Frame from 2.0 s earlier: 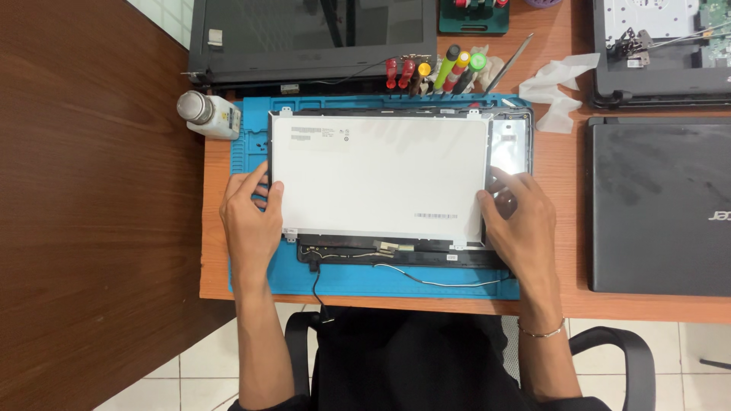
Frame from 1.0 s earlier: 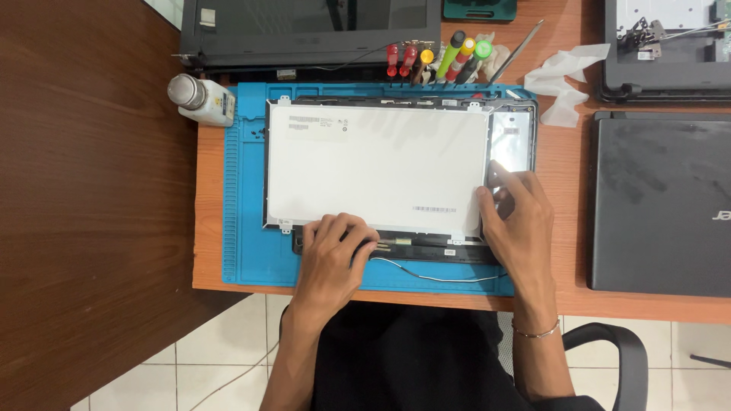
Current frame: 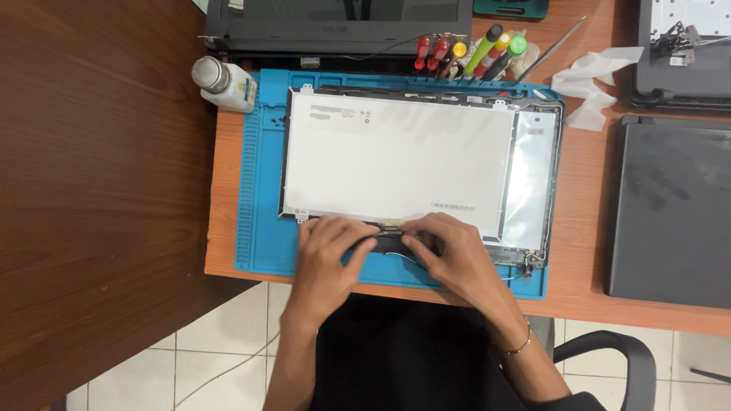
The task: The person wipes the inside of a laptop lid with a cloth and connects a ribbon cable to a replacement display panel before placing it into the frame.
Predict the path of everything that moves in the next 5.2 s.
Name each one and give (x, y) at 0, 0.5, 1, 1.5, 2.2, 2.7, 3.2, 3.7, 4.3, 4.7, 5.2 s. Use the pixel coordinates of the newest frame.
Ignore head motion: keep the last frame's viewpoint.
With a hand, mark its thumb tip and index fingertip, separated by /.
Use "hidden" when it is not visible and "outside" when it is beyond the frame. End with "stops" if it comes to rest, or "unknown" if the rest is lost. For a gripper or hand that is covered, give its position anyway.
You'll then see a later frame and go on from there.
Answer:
display ribbon cable with connector: (387, 229) (396, 232) (396, 236) (394, 237) (396, 232) (371, 232) (375, 232) (360, 243) (365, 246) (385, 237) (393, 239)
left hand: (373, 242)/(374, 232) (394, 243)/(388, 233) (388, 236)/(387, 233) (386, 235)/(388, 233) (388, 234)/(391, 223) (362, 225)/(362, 221) (366, 231)/(370, 228) (299, 241)/(303, 233) (341, 260)/(341, 246) (381, 243)/(375, 226) (384, 240)/(387, 231)
right hand: (404, 243)/(403, 228) (409, 245)/(407, 236) (407, 244)/(405, 225) (406, 240)/(401, 223) (417, 240)/(415, 213) (495, 218)/(508, 194) (398, 252)/(394, 224) (388, 240)/(388, 228) (393, 244)/(391, 234) (390, 240)/(380, 222) (491, 218)/(524, 185)

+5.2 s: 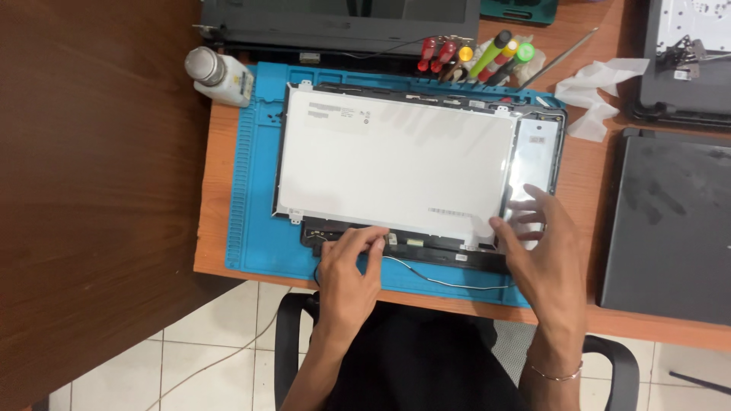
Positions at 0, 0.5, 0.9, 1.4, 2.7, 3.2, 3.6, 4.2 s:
laptop display panel: (395, 164) (395, 164) (403, 167) (415, 187) (402, 135) (398, 133) (403, 138) (407, 134)
display ribbon cable with connector: (389, 239) (393, 237) (392, 243) (373, 253) (352, 239) (347, 248) stops
left hand: (381, 240)/(384, 230) (385, 238)/(383, 233) (383, 244)/(383, 240) (366, 254)/(364, 248) (348, 246)/(345, 236) (344, 245)/(342, 240) (345, 245)/(337, 235) (343, 248)/(344, 246)
right hand: (490, 221)/(525, 188) (491, 219)/(534, 176) (505, 206)/(516, 189) (486, 251)/(502, 205) (436, 258)/(444, 226) (434, 259)/(439, 231) (440, 268)/(450, 232) (443, 266)/(447, 237)

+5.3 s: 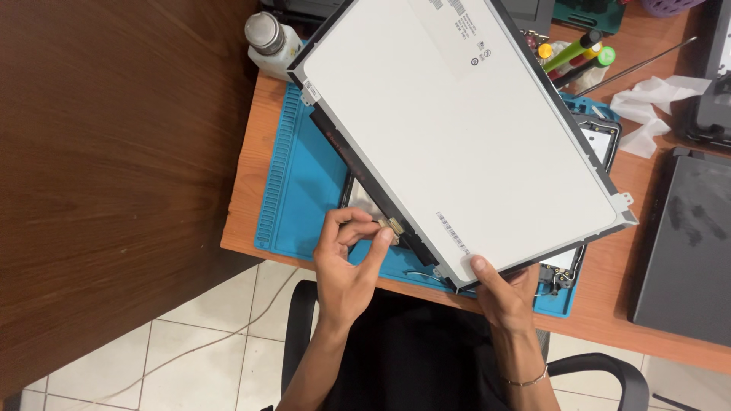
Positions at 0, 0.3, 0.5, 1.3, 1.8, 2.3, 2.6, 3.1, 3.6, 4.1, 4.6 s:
laptop display panel: (456, 129) (454, 129) (454, 129) (446, 127) (445, 128) (440, 128) (450, 129) stops
left hand: (388, 231)/(371, 218) (387, 231)/(368, 221) (389, 230)/(369, 224) (395, 225)/(374, 219) (391, 223)/(371, 219) (387, 226)/(366, 221) (392, 227)/(369, 220) (393, 229)/(372, 222) (397, 231)/(373, 225) (394, 230)/(370, 226) (393, 229)/(367, 234)
right hand: (478, 262)/(483, 235) (479, 262)/(483, 234) (479, 261)/(483, 232) (479, 250)/(478, 223) (475, 251)/(477, 223) (476, 253)/(474, 223) (485, 256)/(471, 225) (486, 259)/(467, 231) (492, 259)/(472, 230) (490, 265)/(471, 234) (486, 268)/(468, 238)

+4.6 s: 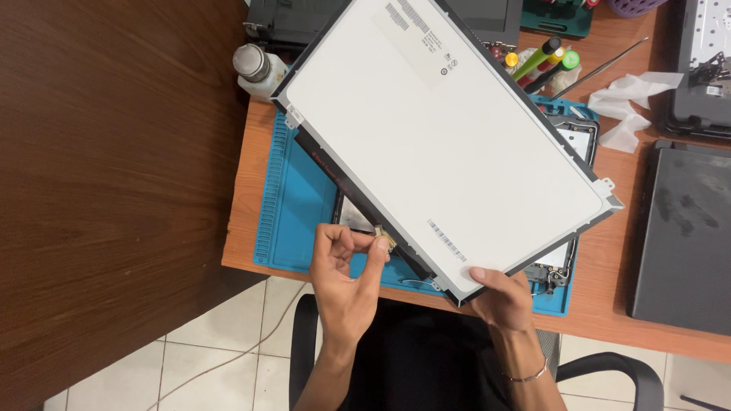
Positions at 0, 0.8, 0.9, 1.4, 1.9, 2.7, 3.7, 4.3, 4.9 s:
left hand: (384, 239)/(359, 246) (383, 242)/(390, 244) (385, 241)/(391, 245) (388, 237)/(387, 243) (384, 235)/(386, 236) stops
right hand: (480, 271)/(461, 243) (486, 273)/(474, 241) (486, 274)/(475, 241) (481, 280)/(471, 248) (481, 279)/(470, 248) (468, 279)/(457, 251) stops

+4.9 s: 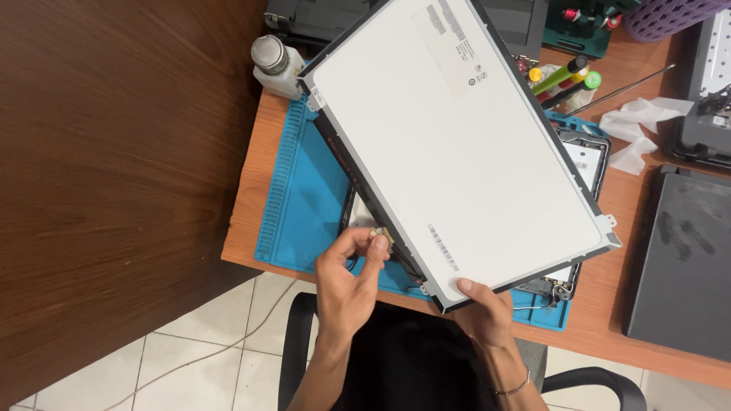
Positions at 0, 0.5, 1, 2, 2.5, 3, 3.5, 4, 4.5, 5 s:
laptop display panel: (452, 151) (446, 154) (449, 151) (449, 151) (446, 149) (446, 152) (439, 154) (438, 155) (439, 156) (444, 152)
left hand: (385, 238)/(386, 239) (384, 236)/(382, 239) (376, 242)/(384, 249) (385, 244)/(388, 247) (385, 243)/(386, 248) (385, 248)/(386, 248) (387, 249)/(386, 256) (384, 245)/(388, 251) (386, 256)/(390, 256) (389, 250)/(386, 261)
right hand: (465, 284)/(449, 253) (462, 284)/(447, 253) (474, 284)/(461, 257) (468, 285)/(451, 253) (465, 286)/(446, 254) (476, 286)/(464, 256) stops

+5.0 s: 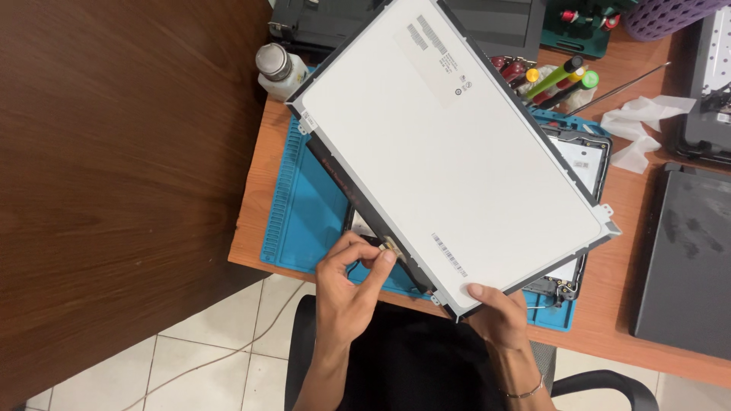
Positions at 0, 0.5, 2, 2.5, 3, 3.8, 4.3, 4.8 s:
laptop display panel: (447, 156) (443, 157) (458, 181) (429, 200) (403, 202) (331, 203) (305, 199) (325, 203)
display ribbon cable with connector: (388, 248) (391, 242) hidden hidden hidden hidden (345, 291) (345, 291)
left hand: (392, 253)/(390, 264) (398, 250)/(391, 261) (458, 314)/(445, 243) (488, 362)/(450, 271) (426, 353)/(410, 294) (322, 372)/(310, 309) (259, 375)/(254, 352) (189, 306)/(219, 265)
right hand: (477, 289)/(465, 260) (479, 284)/(464, 250) (449, 325)/(449, 292) (407, 351)/(418, 288) (413, 340)/(407, 268) (337, 112)/(321, 70) (359, 97)/(348, 59) (479, 155)/(488, 107)

